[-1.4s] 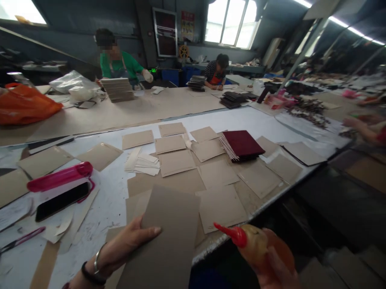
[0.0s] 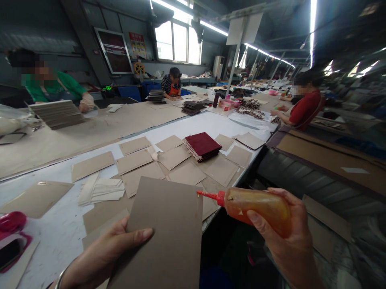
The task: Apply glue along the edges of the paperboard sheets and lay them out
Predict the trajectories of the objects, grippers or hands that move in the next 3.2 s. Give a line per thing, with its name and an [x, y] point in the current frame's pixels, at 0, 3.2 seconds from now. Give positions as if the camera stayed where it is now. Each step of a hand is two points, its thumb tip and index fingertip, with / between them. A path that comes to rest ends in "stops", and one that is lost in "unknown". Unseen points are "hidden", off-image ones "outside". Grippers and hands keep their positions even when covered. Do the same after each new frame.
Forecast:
amber glue bottle with red nozzle: [255, 209] [212, 198]
gray-brown paperboard sheet: [164, 234] [157, 194]
left hand: [155, 230]/[162, 217] [156, 200]/[155, 186]
right hand: [251, 211]/[270, 191] [210, 197]/[230, 181]

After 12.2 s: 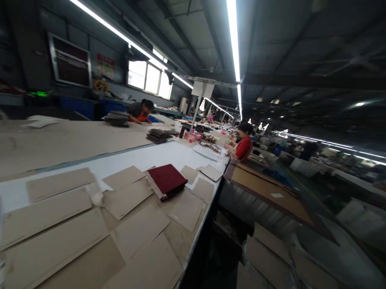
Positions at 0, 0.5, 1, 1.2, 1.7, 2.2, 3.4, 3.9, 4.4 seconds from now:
amber glue bottle with red nozzle: hidden hidden [200, 280] [199, 265] [202, 255] [207, 259] hidden outside outside

